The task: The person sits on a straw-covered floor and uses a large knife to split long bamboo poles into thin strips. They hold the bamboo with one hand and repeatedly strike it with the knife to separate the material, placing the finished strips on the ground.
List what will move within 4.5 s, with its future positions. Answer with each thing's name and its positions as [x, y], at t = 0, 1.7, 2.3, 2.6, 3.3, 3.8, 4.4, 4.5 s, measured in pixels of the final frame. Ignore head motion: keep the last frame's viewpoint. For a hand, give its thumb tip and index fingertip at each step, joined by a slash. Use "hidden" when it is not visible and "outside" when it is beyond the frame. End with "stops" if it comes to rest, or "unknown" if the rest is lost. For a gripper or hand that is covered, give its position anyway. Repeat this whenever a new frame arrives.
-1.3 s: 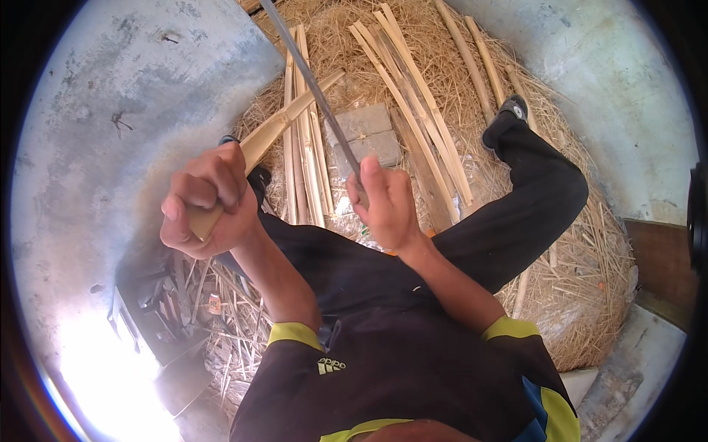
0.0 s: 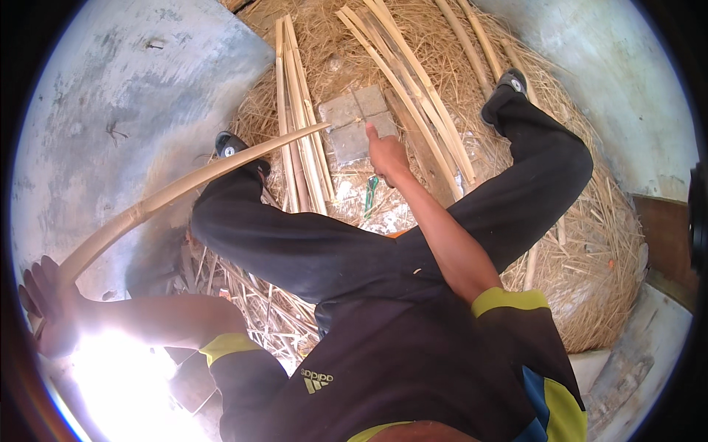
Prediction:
large knife: [366, 124] [232, 100] [328, 57] [289, 162] [297, 124] [303, 101] [338, 51] [333, 54]
split bamboo strip: hidden [81, 202] [197, 91] [206, 114] [211, 138] [237, 119] [278, 98] [289, 98]
right hand: [368, 125]/[375, 155] [240, 194]/[257, 158] [369, 136]/[339, 147] [327, 195]/[318, 218] [336, 166]/[349, 205] [345, 138]/[364, 180] [378, 136]/[373, 184] [364, 133]/[376, 177]

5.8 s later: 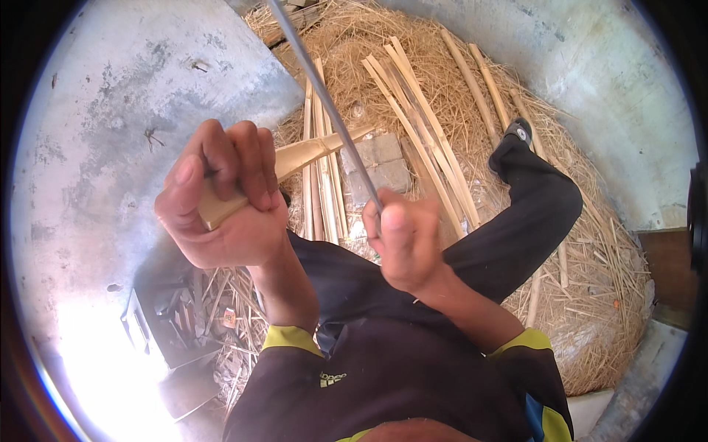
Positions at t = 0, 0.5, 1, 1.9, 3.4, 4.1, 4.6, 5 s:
large knife: [334, 116] [414, 109] [342, 112] [359, 116] [339, 152] [361, 133] [374, 159] [385, 178]
split bamboo strip: [299, 156] [315, 141] [338, 139] [294, 147] [304, 139] [273, 140] [245, 125] [392, 52]
left hand: [172, 173]/[218, 196] [182, 166]/[227, 195] [204, 170]/[238, 198] [160, 165]/[200, 194] [176, 161]/[218, 183] [145, 157]/[191, 166] [46, 210]/[97, 209] [128, 182]/[246, 120]
right hand: [368, 193]/[376, 225] [405, 185]/[386, 220] [386, 196]/[379, 234] [391, 189]/[374, 228] [358, 185]/[366, 222] [375, 165]/[369, 202] [381, 178]/[371, 212] [398, 214]/[384, 245]

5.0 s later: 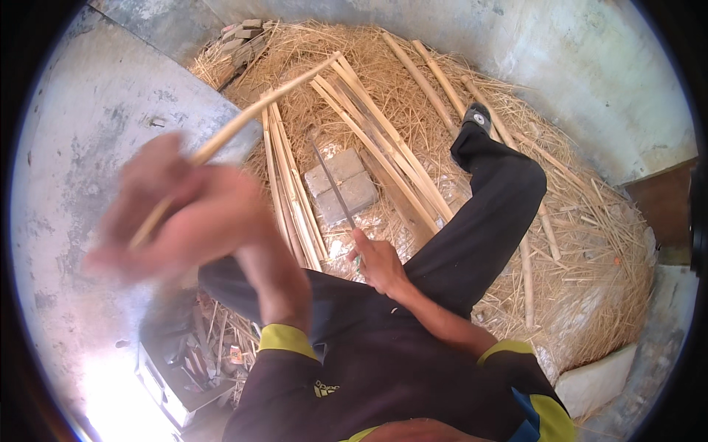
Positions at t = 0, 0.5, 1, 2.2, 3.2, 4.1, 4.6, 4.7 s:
large knife: [340, 199] [335, 227] [355, 227] [358, 217] [329, 167] [328, 149] [318, 177] [325, 169]
split bamboo strip: [238, 122] [405, 121] [381, 124] stops
split bamboo strip: hidden hidden hidden [282, 180] [237, 147] [275, 131] [181, 142] [179, 138]
thin bamboo sliver: hidden hidden hidden hidden [200, 131] [236, 117] [208, 131] [203, 134]
left hand: [101, 266]/[167, 202] [491, 210]/[485, 193] [332, 144]/[324, 132] [311, 242]/[297, 244] [264, 176]/[272, 163] [275, 181]/[275, 169] [86, 98]/[94, 62] [88, 98]/[94, 69]
right hand: [357, 232]/[354, 263] [350, 256]/[359, 281] [369, 243]/[357, 272] [373, 239]/[357, 266] [315, 223]/[326, 214] [328, 222]/[333, 209] [337, 237]/[340, 229] [341, 233]/[343, 225]

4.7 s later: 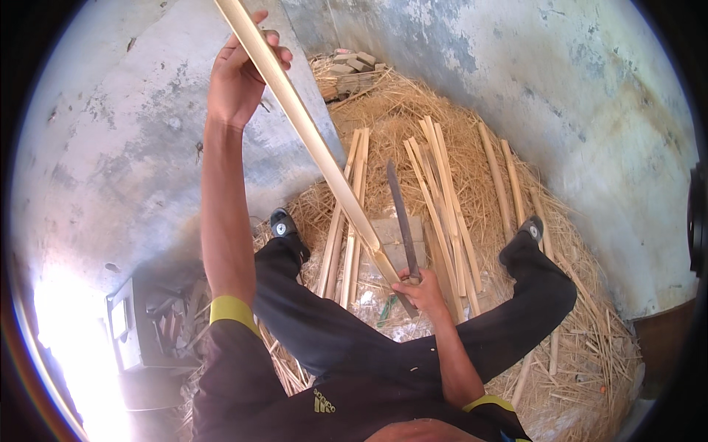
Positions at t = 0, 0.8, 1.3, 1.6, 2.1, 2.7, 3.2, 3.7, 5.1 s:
large knife: [404, 227] [376, 249] [444, 220] [408, 224] [375, 234] [369, 239] [369, 233] [388, 239] [417, 216]
split bamboo strip: [312, 138] [319, 176] [315, 145] [343, 148] [337, 160] [318, 164] [318, 163] [334, 163] [329, 151]
thin bamboo sliver: [322, 144] [279, 141] [307, 114] [342, 115] [342, 129] [342, 157] [351, 156] hidden [477, 291]
left hand: [253, 41]/[268, 17] [254, 65]/[230, 73] [271, 40]/[279, 51] [319, 63]/[334, 74] [297, 69]/[314, 92] [258, 67]/[274, 90] [244, 73]/[260, 92] [269, 60]/[291, 86] [277, 63]/[290, 87]
right hand: [395, 287]/[398, 280] [392, 304]/[390, 294] [425, 254]/[418, 261] [420, 273]/[405, 285] [381, 245]/[386, 267] [373, 241]/[381, 260] [372, 245]/[383, 260] [390, 247]/[398, 262] [412, 224]/[437, 223]

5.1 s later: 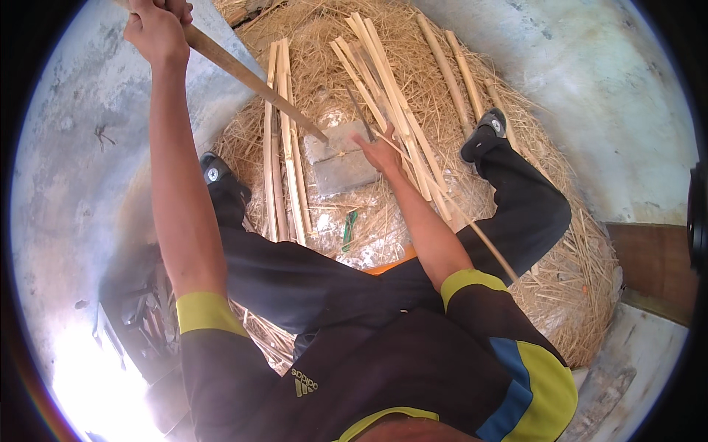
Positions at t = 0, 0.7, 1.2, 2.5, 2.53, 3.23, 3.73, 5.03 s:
large knife: [364, 122] outside [357, 122] [315, 165] [316, 165] [357, 169] [349, 152] [327, 145]
split bamboo strip: [232, 66] [167, 90] [186, 85] [147, 107] [150, 105] [170, 84] [174, 97] [230, 75]
thin bamboo sliver: [448, 199] [556, 53] hidden hidden hidden hidden hidden hidden
left hand: outside/[165, 7] [96, 53]/[127, 61] [87, 66]/[132, 58] [139, 73]/[153, 107] [141, 69]/[155, 104] [162, 48]/[174, 86] [149, 59]/[164, 92] outside
right hand: [360, 132]/[390, 126] outside [358, 138]/[362, 159] [321, 196]/[337, 210] [323, 198]/[338, 211] [359, 199]/[368, 201] [351, 184]/[360, 195] [359, 169]/[348, 208]

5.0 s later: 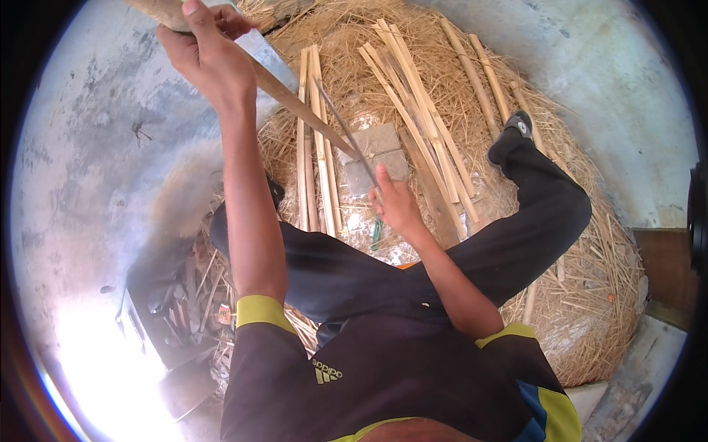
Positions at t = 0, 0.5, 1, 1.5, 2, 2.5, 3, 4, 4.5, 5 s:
large knife: [353, 144] [365, 172] [378, 170] [342, 122] [361, 164] [371, 179] [360, 130] [465, 150] [452, 152] [424, 134]
split bamboo strip: [260, 75] [249, 77] [232, 87] [229, 94] [234, 99] [238, 92] [201, 82] [437, 109] stops
split bamboo strip: hidden hidden hidden hidden hidden hidden [312, 135] [323, 154] [325, 157] [315, 139]
left hand: outside/[207, 14] [176, 14]/[199, 34] [184, 26]/[189, 57] [178, 65]/[184, 86] [183, 85]/[186, 103] [175, 57]/[182, 78] [151, 48]/[174, 33] [351, 34]/[326, 46] [337, 210]/[322, 212] [325, 157]/[313, 152]
right hand: [383, 166]/[374, 203] [373, 180]/[379, 211] [386, 184]/[386, 213] [362, 172]/[364, 209] [371, 175]/[374, 210] [377, 182]/[373, 209] [376, 155]/[373, 190] [492, 206]/[464, 236] [479, 199]/[452, 231] [441, 198]/[429, 227]

